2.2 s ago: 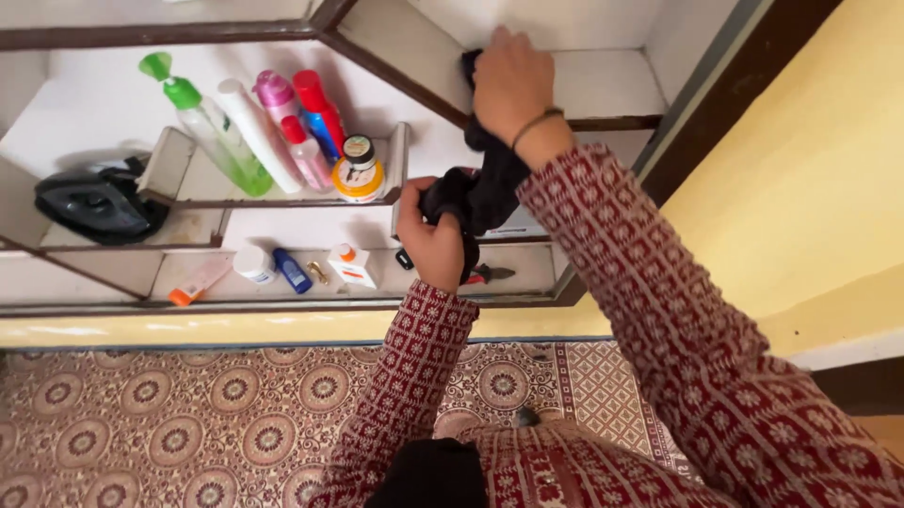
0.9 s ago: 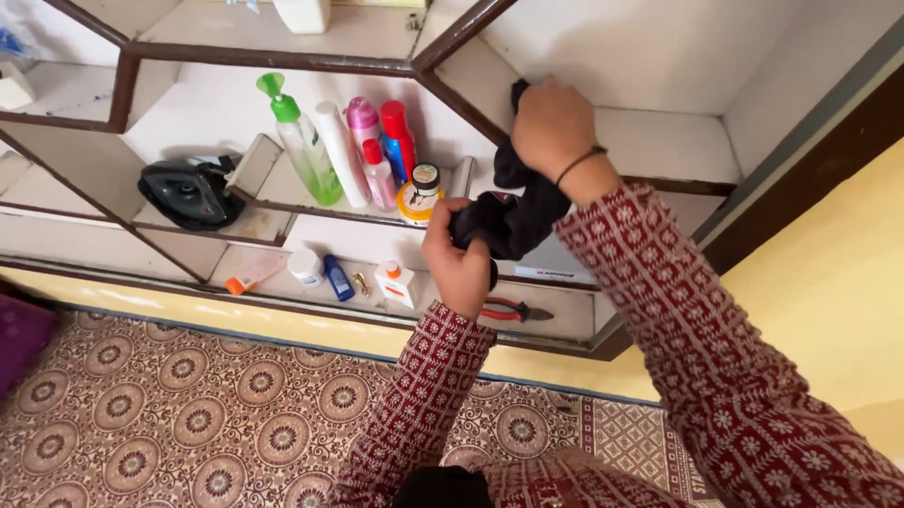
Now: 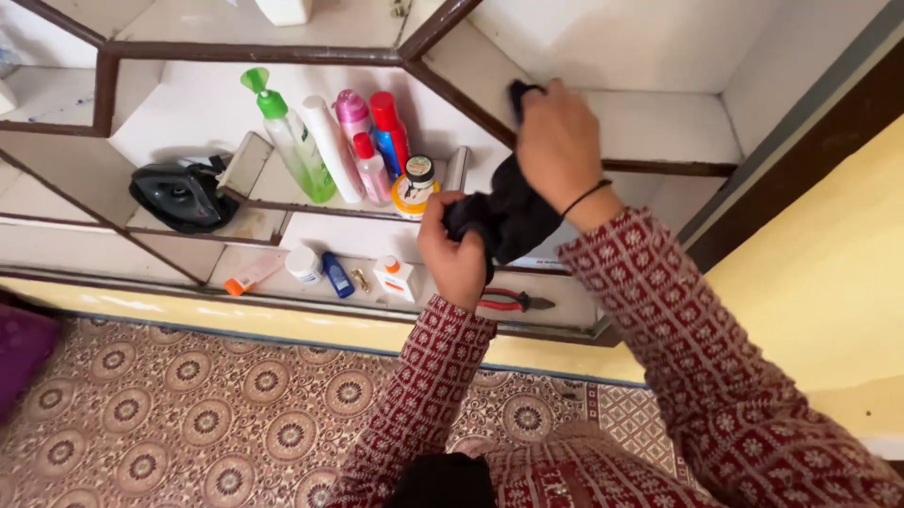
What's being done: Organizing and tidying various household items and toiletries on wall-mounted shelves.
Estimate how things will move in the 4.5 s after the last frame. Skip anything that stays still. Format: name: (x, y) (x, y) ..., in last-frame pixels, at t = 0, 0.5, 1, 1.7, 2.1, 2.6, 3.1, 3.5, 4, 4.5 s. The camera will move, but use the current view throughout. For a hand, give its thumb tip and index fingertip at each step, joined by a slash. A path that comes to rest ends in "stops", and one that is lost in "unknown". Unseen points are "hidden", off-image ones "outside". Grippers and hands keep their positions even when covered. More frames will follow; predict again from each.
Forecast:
black cloth: (511, 212) (487, 195) (499, 183) (563, 230) (571, 305) (546, 341) (513, 372) (503, 350) (540, 362) (622, 356)
light blue box: (544, 254) (544, 254) (544, 254) (544, 254) (544, 254) (544, 254) (580, 263) (564, 263) (565, 271) (549, 270)
left hand: (470, 234)/(465, 198) (463, 232)/(455, 198) (471, 229)/(460, 193) (530, 281)/(533, 246) (512, 316)/(524, 279) (559, 344)/(536, 303) (498, 306)/(504, 323) (492, 309)/(498, 323) (517, 292)/(517, 305) (555, 285)/(549, 303)
right hand: (529, 115)/(530, 107) (477, 81)/(457, 59) (480, 53)/(475, 46) (570, 136)/(579, 132) (593, 256)/(577, 238) (552, 303)/(550, 293) (586, 273)/(619, 263) (566, 280)/(606, 265) (554, 389)/(553, 366) (634, 378)/(631, 343)

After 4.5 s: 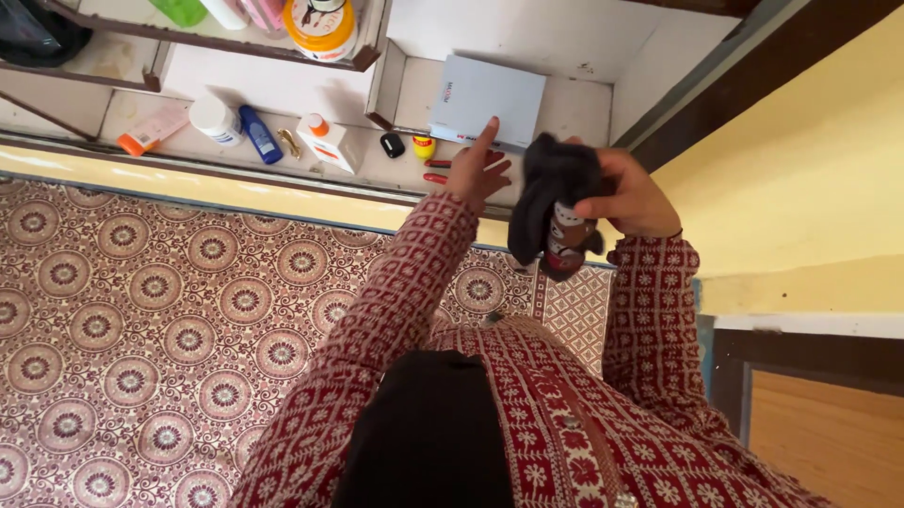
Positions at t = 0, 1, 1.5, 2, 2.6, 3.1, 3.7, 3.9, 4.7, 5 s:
black cloth: (555, 195) (502, 109) (462, 100) (495, 125) (514, 193) (560, 117) (566, 136) (566, 127) (560, 140) (561, 141)
light blue box: (487, 103) (455, 90) (467, 91) (476, 77) (467, 100) (419, 135) (448, 160) (468, 152) (464, 163) (470, 161)
left hand: (492, 119)/(487, 147) (405, 116)/(438, 110) (401, 100)/(441, 107) (386, 83)/(435, 90) (452, 102)/(443, 131) (395, 122)/(386, 134) (420, 148)/(410, 151) (441, 138)/(427, 141) (435, 134)/(419, 141) (441, 129)/(423, 138)
right hand: (565, 218)/(566, 180) (447, 123)/(489, 65) (444, 140)/(433, 80) (462, 150)/(434, 125) (513, 176)/(514, 122) (575, 72)/(632, 69) (540, 93)/(562, 85) (584, 99)/(604, 100) (559, 114)/(578, 98) (568, 110)/(592, 95)

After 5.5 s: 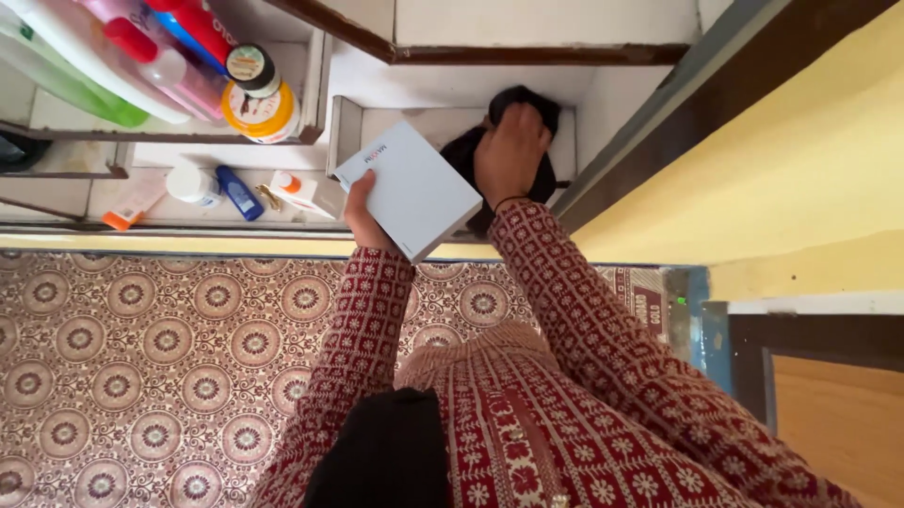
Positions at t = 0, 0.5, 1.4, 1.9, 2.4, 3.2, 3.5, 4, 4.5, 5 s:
black cloth: (506, 152) (507, 145) (495, 139) (508, 137) (513, 138) (481, 123) (486, 137) (488, 135) (449, 105) (512, 134)
light blue box: (410, 189) (401, 190) (399, 181) (416, 180) (414, 177) (414, 186) (401, 182) (385, 201) stops
left hand: (369, 168)/(371, 169) (361, 171)/(360, 173) (358, 163)/(357, 168) (376, 159)/(373, 162) (377, 155)/(372, 162) (372, 173)/(380, 168) (363, 171)/(363, 168) (342, 189)/(354, 184) (332, 181)/(339, 188) (336, 181)/(344, 184)
right hand: (496, 120)/(508, 111) (517, 112)/(544, 95) (518, 108)/(549, 94) (510, 113)/(535, 101) (501, 121)/(524, 103) (441, 108)/(432, 85) (450, 117)/(438, 97) (491, 86)/(491, 55) (369, 105)/(355, 95) (458, 125)/(453, 120)

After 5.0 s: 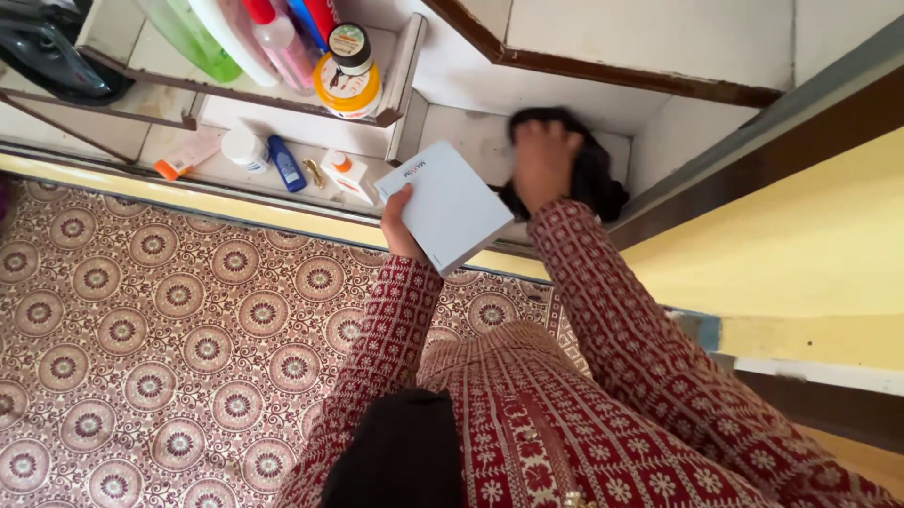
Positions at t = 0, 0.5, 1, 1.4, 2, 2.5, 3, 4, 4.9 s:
black cloth: (576, 162) (612, 178) (521, 150) (505, 181) (487, 165) (465, 175) (456, 183) (552, 228) (610, 275)
light blue box: (445, 206) (424, 222) (386, 240) (400, 219) (377, 254) (390, 255) (410, 257) (443, 226) (577, 138)
left hand: (408, 180)/(405, 181) (385, 206)/(383, 205) (341, 239)/(348, 230) (346, 221)/(354, 212) (319, 264)/(327, 250) (330, 258)/(338, 253) (359, 262)/(369, 254) (402, 230)/(400, 222) (551, 194)/(529, 158)
right hand: (524, 143)/(520, 138) (595, 152)/(591, 151) (441, 147)/(439, 127) (421, 212)/(416, 180) (414, 150)/(401, 132) (422, 158)/(421, 149) (465, 146)/(486, 136) (565, 202)/(583, 183) (616, 260)/(619, 221)

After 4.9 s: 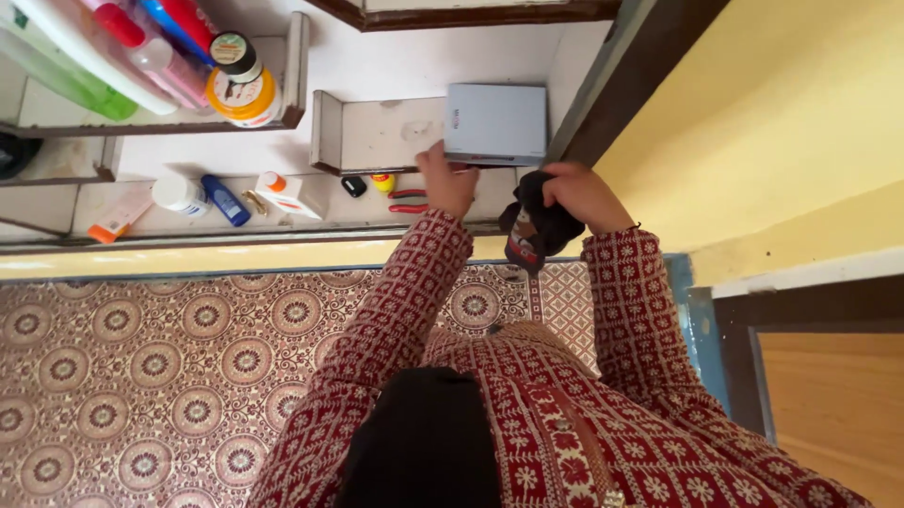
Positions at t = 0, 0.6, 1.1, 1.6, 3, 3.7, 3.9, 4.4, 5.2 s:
black cloth: (537, 222) (401, 251) (249, 278) (100, 221) (182, 177) (277, 134) (280, 142) (248, 180) (115, 231)
light blue box: (496, 123) (411, 115) stops
green spray bottle: (64, 73) (64, 73) (64, 73) (64, 73) outside outside outside outside outside
tall white bottle: (102, 59) (102, 59) (102, 59) (102, 59) (102, 59) (102, 59) (102, 59) (102, 59) (80, 90)
left hand: (473, 169)/(445, 142) (425, 257)/(412, 226) (198, 233)/(208, 243) (32, 159)/(2, 144) (180, 104)/(129, 33) (282, 40)/outside (281, 46)/outside (206, 94)/(194, 80) (58, 171)/outside
right hand: (535, 205)/(533, 173) (393, 231)/(375, 207) (232, 240)/(217, 227) outside outside outside outside outside outside

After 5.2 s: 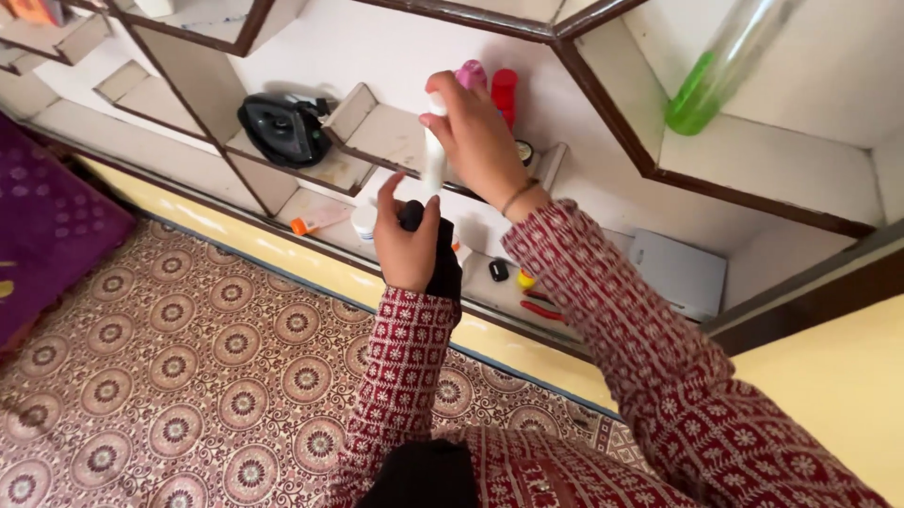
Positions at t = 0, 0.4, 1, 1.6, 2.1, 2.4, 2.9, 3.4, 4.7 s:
black cloth: (442, 264) (545, 265) (716, 282) (638, 289) (569, 288) (502, 275) (463, 268) (538, 269) (638, 307)
tall white bottle: (435, 144) (596, 163) (855, 84) (807, 49) (799, 83) stops
red and blue bottle: (503, 96) (503, 96) (503, 96) (503, 96) (503, 96) (503, 96) (505, 116) (576, 149) (882, 80)
left hand: (438, 206)/(408, 175) (587, 241)/(564, 179) (794, 240)/(756, 159) (689, 244)/(675, 203) (582, 219)/(573, 214) (499, 214)/(493, 215) (459, 216)/(454, 216) (553, 219)/(524, 166) (676, 243)/(662, 213)
right hand: (428, 119)/(432, 95) (617, 127)/(632, 92) (836, 115)/(880, 71) (791, 68)/(856, 29) (639, 168)/(651, 156) (519, 144)/(517, 110) (499, 114)/(510, 75) (573, 159)/(608, 109) (820, 118)/outside

